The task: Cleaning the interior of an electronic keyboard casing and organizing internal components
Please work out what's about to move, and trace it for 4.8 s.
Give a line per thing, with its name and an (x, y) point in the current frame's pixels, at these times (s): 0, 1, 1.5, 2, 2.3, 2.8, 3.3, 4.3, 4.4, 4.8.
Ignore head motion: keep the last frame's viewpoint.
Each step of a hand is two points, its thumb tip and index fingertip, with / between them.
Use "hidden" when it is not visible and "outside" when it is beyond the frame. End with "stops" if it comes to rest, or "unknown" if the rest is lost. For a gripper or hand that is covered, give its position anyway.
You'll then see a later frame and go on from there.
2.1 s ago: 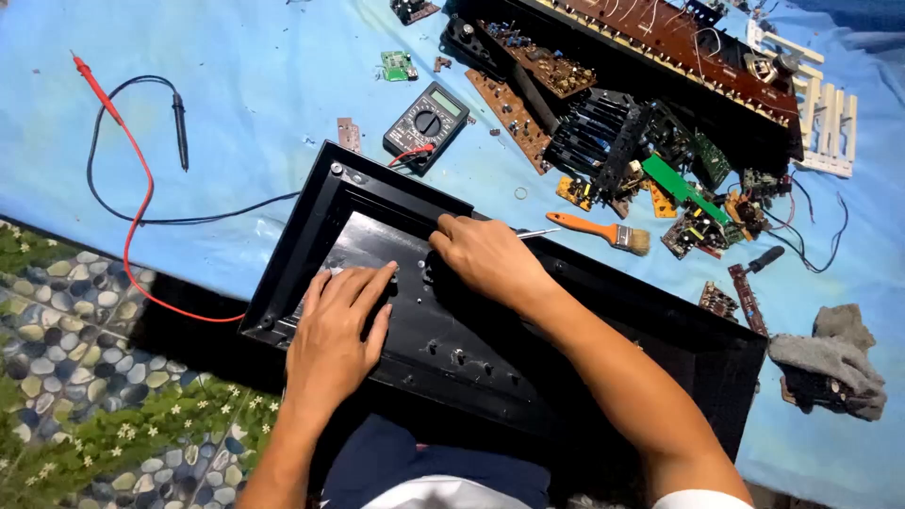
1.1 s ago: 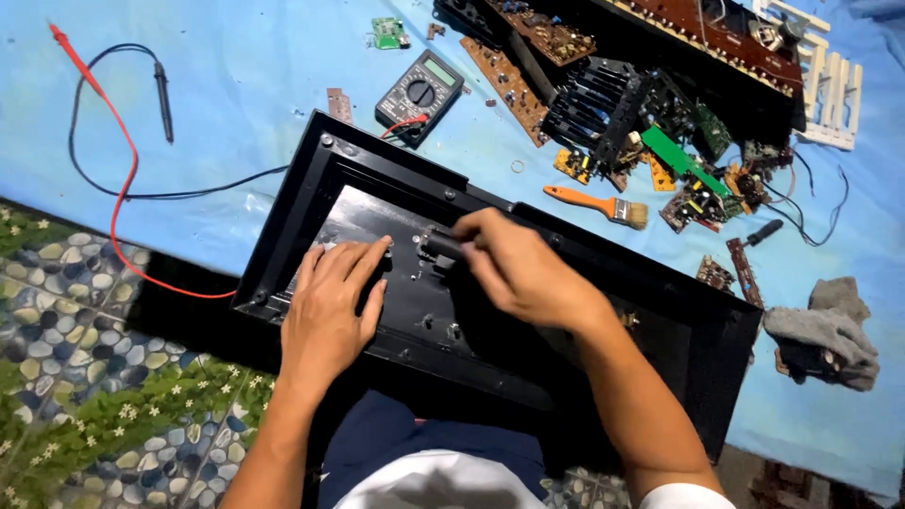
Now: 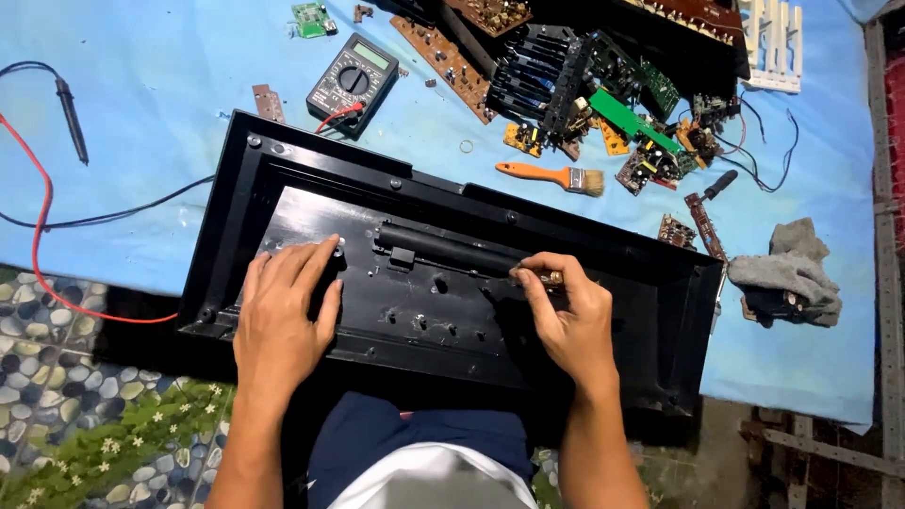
small screwdriver: (529, 279) (520, 267) (513, 264) (508, 268) (509, 266) (503, 262) stops
right hand: (522, 272)/(524, 266) (514, 257)/(517, 256) (504, 255)/(512, 258) (495, 273)/(499, 265) (499, 266)/(508, 260) (497, 266)/(504, 250) (504, 255)/(516, 244) (508, 261)/(510, 248) (503, 275)/(501, 255) (495, 276)/(497, 250)

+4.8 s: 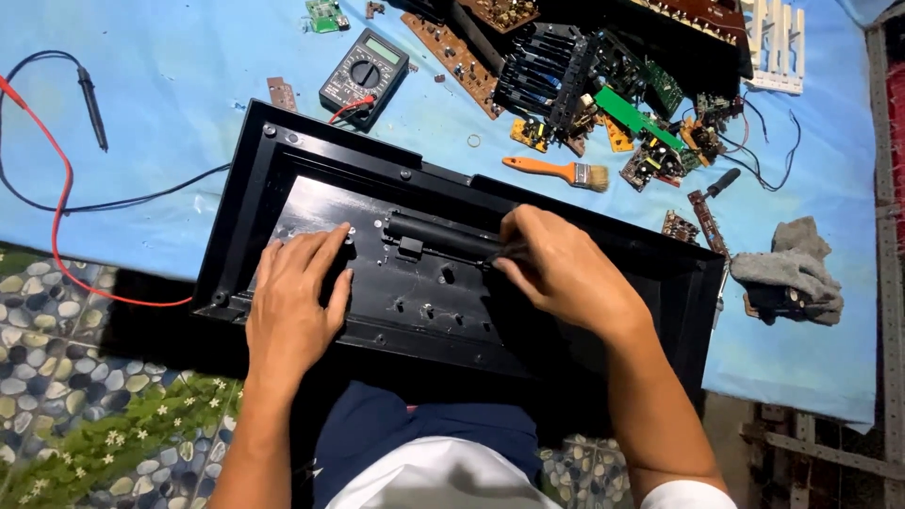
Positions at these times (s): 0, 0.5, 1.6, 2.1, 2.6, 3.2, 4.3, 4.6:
small screwdriver: (508, 253) (507, 252) (533, 242) (571, 269) hidden hidden (557, 227) (544, 216)
right hand: (502, 263)/(504, 238) (512, 260)/(509, 242) (544, 228)/(535, 216) (485, 262)/(484, 261) (470, 262)/(470, 254) (397, 263)/(401, 257) (559, 209)/(554, 210) (542, 208)/(538, 204)

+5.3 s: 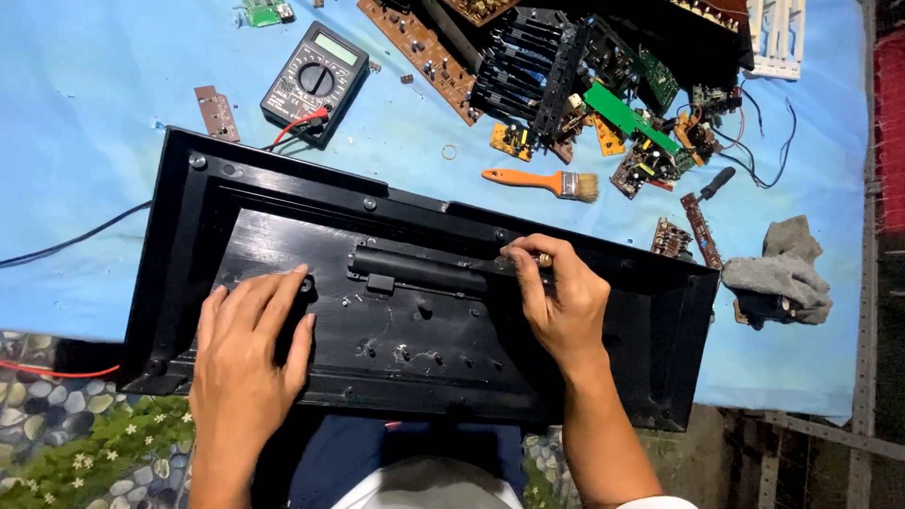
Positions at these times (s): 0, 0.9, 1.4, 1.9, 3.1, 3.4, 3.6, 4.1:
small screwdriver: (520, 260) (498, 261) stops
right hand: (519, 252)/(521, 246) (493, 264)/(496, 260) (483, 251)/(515, 235) (506, 267)/(496, 256) (509, 267)/(496, 257) (512, 263)/(498, 252) (495, 256)/(505, 240) (484, 268)/(498, 247)

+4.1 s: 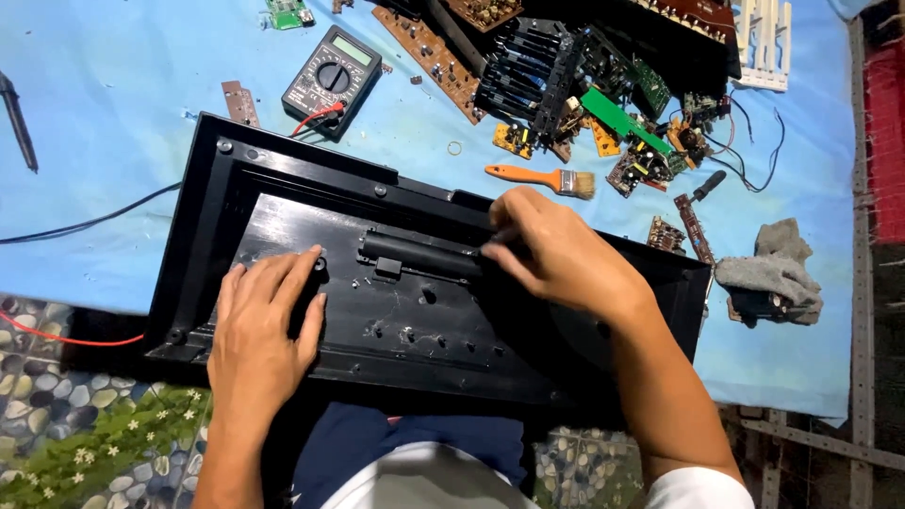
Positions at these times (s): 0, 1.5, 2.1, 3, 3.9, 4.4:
small screwdriver: (498, 240) (572, 226) (568, 234) (445, 127) (459, 245) (444, 241)
right hand: (487, 250)/(500, 230) (487, 247)/(467, 244) (481, 251)/(473, 245) (432, 137)/(427, 140) (360, 278)/(352, 264) (347, 277)/(355, 274)

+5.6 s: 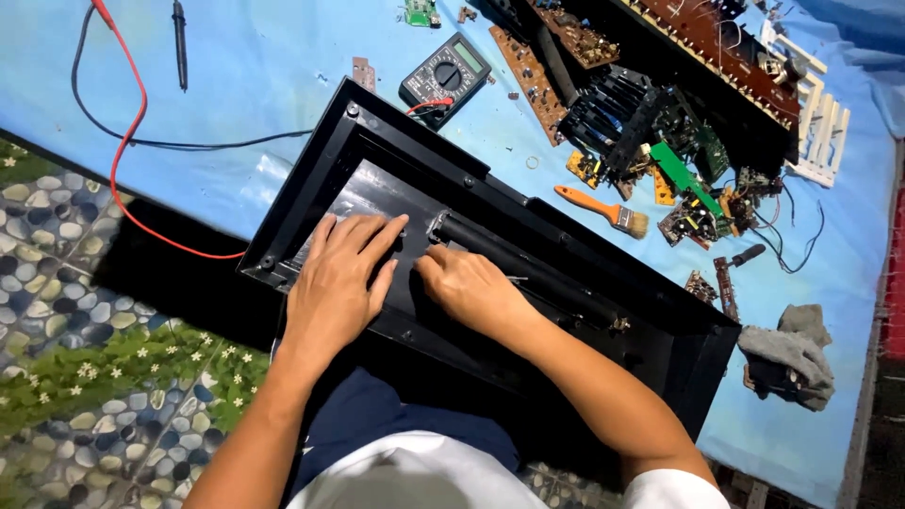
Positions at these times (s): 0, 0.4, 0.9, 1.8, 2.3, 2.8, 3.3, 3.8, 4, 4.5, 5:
small screwdriver: (509, 279) (509, 276) (510, 221) (537, 147) (538, 259) (538, 254) (539, 251) (540, 160) (580, 153) (606, 174) hidden
right hand: (426, 276)/(431, 273) (428, 282)/(429, 269) (481, 227)/(485, 220) (524, 158)/(522, 143) (447, 264)/(432, 252) (440, 263)/(442, 252) (434, 257)/(435, 249) (522, 165)/(526, 161) (560, 158)/(559, 151) (596, 176)/(591, 176) (575, 198)/(574, 205)

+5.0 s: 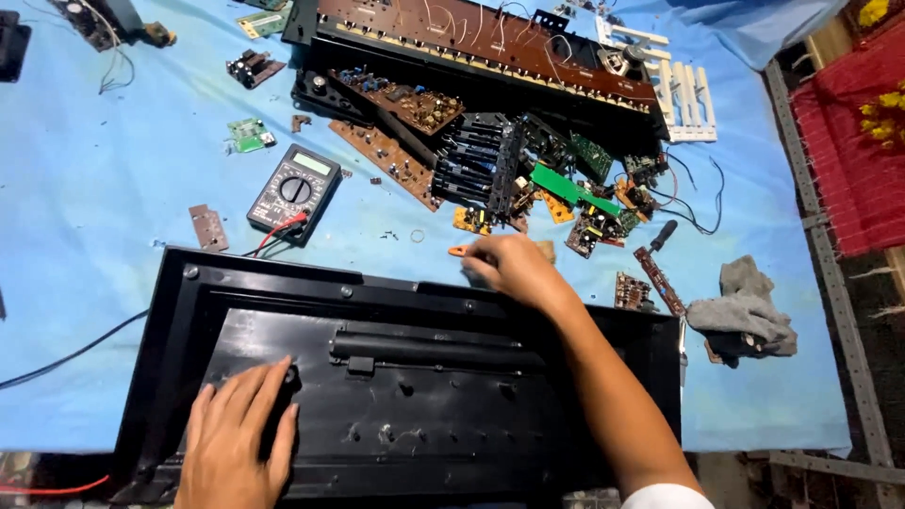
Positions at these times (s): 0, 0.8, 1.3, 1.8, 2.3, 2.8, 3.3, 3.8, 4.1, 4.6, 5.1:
black plastic keyboard casing: (407, 392) (406, 429) (402, 432) stops
black plastic key assembly: (478, 164) (478, 164) (478, 164) (479, 156) (490, 146) (496, 139) (507, 129) (514, 140) (534, 154) (568, 157) (589, 187)
left hand: (292, 410)/(285, 361) (295, 451)/(285, 418) (292, 455)/(281, 420) (276, 476)/(272, 436) (281, 467)/(276, 431) (277, 466)/(272, 431) (273, 469)/(269, 432) (278, 471)/(273, 433) stops
right hand: (465, 263)/(469, 267) (460, 273)/(464, 277) (494, 234)/(501, 216) (491, 213)/(497, 194) (515, 180)/(528, 176) (528, 161)/(535, 156) (545, 132)/(553, 127) (568, 140)/(572, 133) (593, 160)/(592, 163) (622, 170)/(641, 165) (639, 198)/(644, 195)

